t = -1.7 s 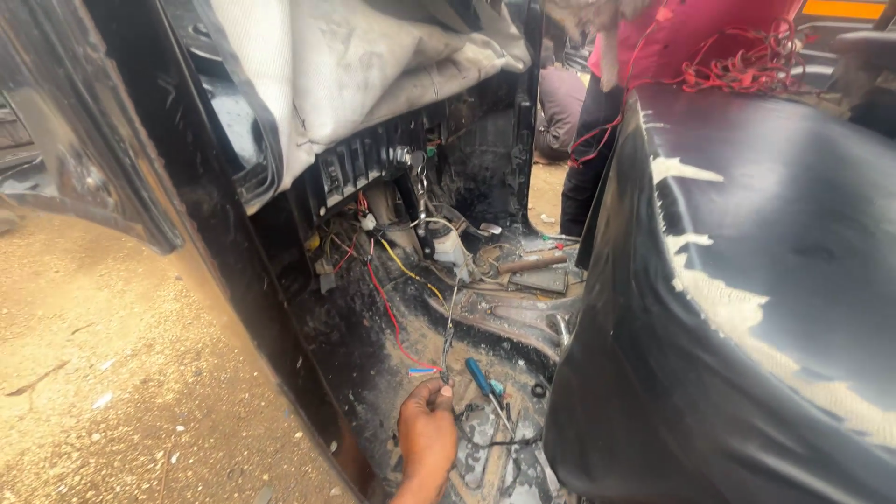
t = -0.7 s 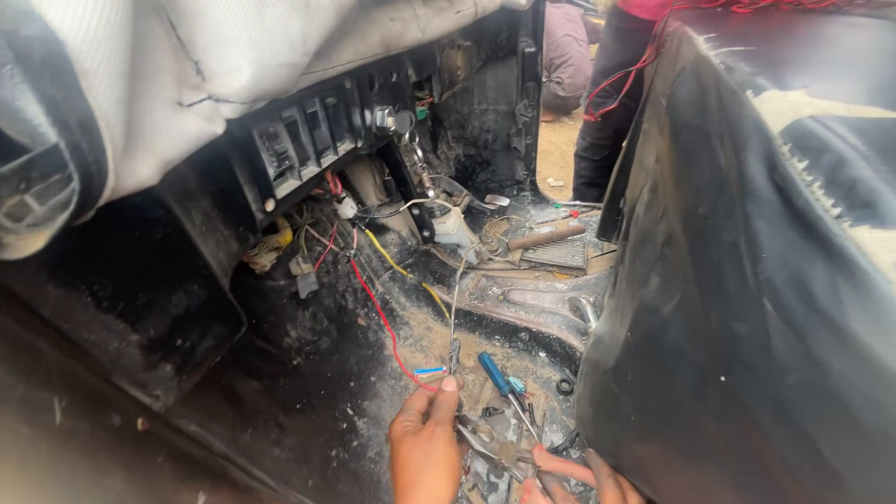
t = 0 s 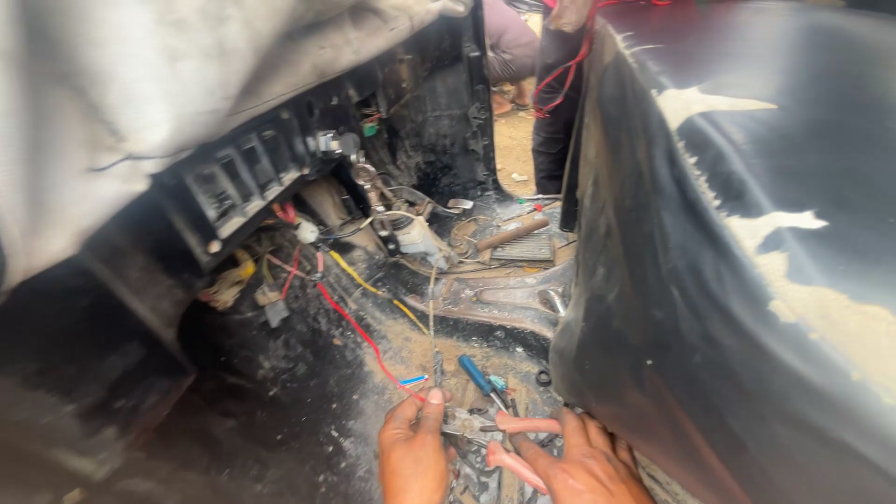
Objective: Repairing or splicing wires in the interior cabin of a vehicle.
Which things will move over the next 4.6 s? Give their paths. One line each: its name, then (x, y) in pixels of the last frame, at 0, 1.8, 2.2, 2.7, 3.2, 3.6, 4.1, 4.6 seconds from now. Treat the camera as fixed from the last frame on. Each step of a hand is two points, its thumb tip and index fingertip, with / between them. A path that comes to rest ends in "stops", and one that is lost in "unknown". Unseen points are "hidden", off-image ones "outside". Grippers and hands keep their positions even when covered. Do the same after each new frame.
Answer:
red, yellow and white wire bundle: (437, 372) (440, 369) (431, 344) (399, 326) (387, 319) (390, 320) (396, 314) (435, 322)
left hand: (435, 391)/(448, 398) (435, 388)/(459, 395) (429, 388)/(440, 388) (367, 357)/(386, 339) (353, 353)/(373, 338) (345, 351)/(366, 335) (348, 351)/(366, 336) (402, 377)/(405, 371)
right hand: (537, 484)/(524, 445) outside/(547, 475) (438, 333)/(423, 338) (445, 310)/(432, 314) (413, 292)/(401, 290) (401, 276)/(392, 281) (398, 267)/(393, 271) (438, 242)/(423, 250)

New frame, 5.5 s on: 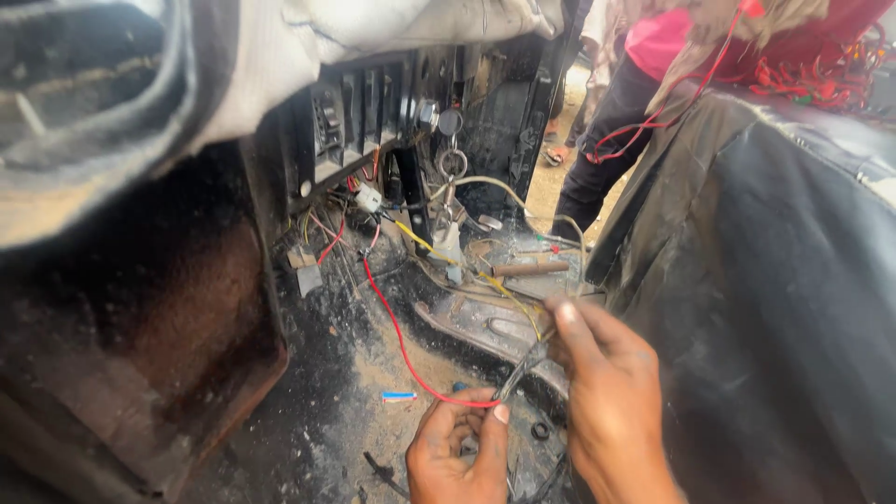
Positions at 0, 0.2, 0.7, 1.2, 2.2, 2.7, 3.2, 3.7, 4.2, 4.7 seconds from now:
red, yellow and white wire bundle: (526, 364) (516, 374) (509, 382) (502, 385) hidden hidden (464, 406) (486, 417) (483, 426) (472, 401)
left hand: (500, 412)/(491, 397) (499, 408)/(494, 384) (495, 405)/(489, 395) (474, 399)/(485, 414) unknown
right hand: (561, 311)/(544, 306) (560, 343)/(541, 331) (524, 374)/(532, 346) (523, 392)/(529, 371) unknown

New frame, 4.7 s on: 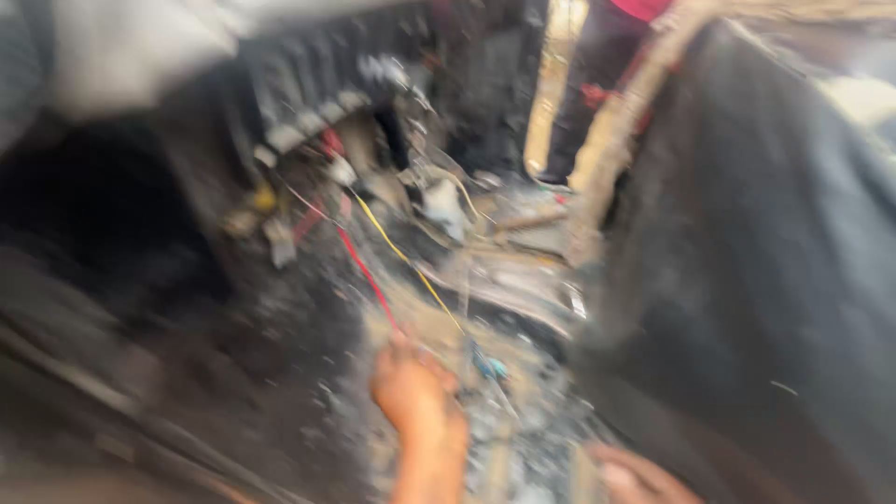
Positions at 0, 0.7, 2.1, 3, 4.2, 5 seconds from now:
red, yellow and white wire bundle: (463, 339) (467, 330) (489, 339) (512, 320) (493, 316) (495, 318)
left hand: (396, 342)/(407, 330) (471, 339)/(462, 329) (438, 338)/(451, 328) (496, 359)/(506, 361) (490, 354)/(502, 349) (487, 353)/(482, 336)

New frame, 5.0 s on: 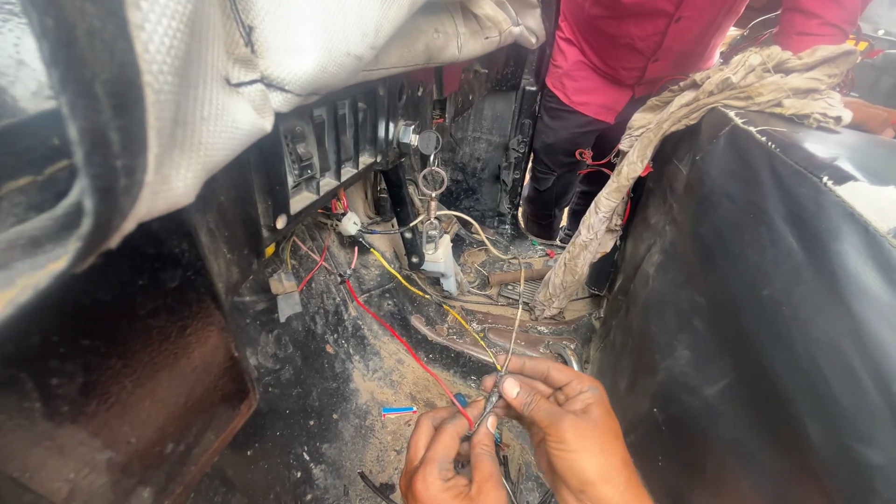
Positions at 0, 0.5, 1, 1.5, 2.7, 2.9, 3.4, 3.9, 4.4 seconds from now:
left hand: (486, 422)/(481, 404) (483, 419)/(474, 408) (482, 420)/(477, 422) (489, 418)/(483, 421) (495, 422)/(489, 418) (497, 422)/(489, 416) (493, 423)/(487, 418) (499, 423)/(496, 418) (498, 422)/(496, 423)
right hand: (510, 387)/(500, 367) (502, 403)/(497, 373) (503, 400)/(495, 377) (507, 401)/(501, 375) (509, 404)/(507, 377) (514, 406)/(511, 378) (505, 405)/(511, 388) (520, 406)/(535, 397) (525, 413)/(534, 386)

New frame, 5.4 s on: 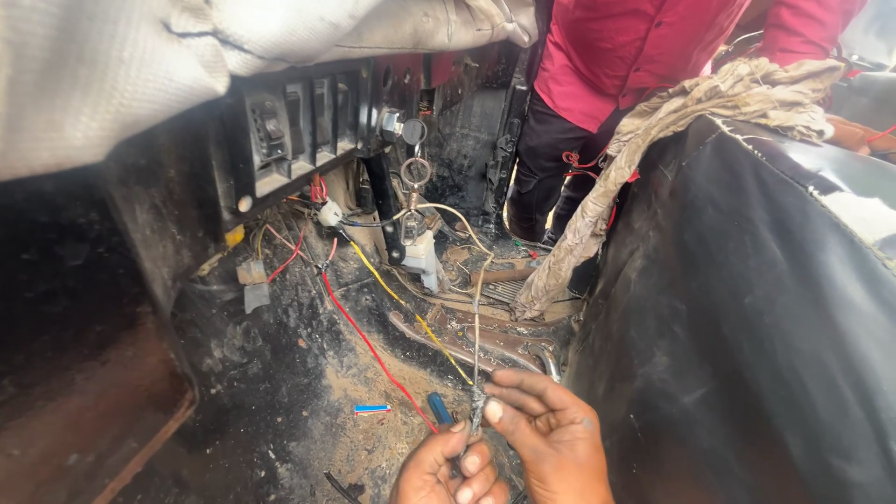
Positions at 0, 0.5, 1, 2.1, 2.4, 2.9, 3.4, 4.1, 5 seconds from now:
left hand: (460, 425)/(484, 426) (471, 409)/(475, 417) (456, 425)/(486, 423) (473, 428)/(497, 441) (471, 424)/(476, 397) (475, 429)/(487, 400) (467, 436)/(486, 408) (445, 419)/(463, 405) (435, 410)/(445, 408)
right hand: (498, 408)/(501, 379) (492, 402)/(507, 400) (480, 390)/(488, 377) (513, 338)/(503, 331) (496, 412)/(489, 401) (504, 411)/(490, 416) (499, 413)/(483, 420) (473, 403)/(466, 401) (479, 391)/(465, 395)

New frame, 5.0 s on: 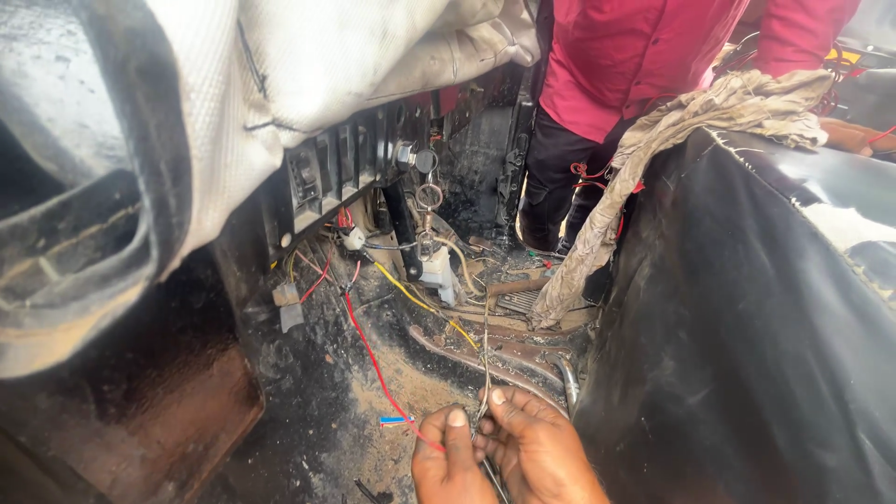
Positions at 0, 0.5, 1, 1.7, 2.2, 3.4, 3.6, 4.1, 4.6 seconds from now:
red, yellow and white wire bundle: (484, 395) (456, 388) (464, 384) (487, 393) (471, 394) (472, 405) (467, 406) (462, 374) (468, 404)
right hand: (497, 394)/(485, 398) (480, 423)/(468, 421) (487, 429)/(491, 401) (501, 422)/(511, 405) (500, 409)/(489, 392) (502, 453)/(499, 447) (480, 449)/(476, 446) (494, 389)/(485, 342) (475, 429)/(460, 423)

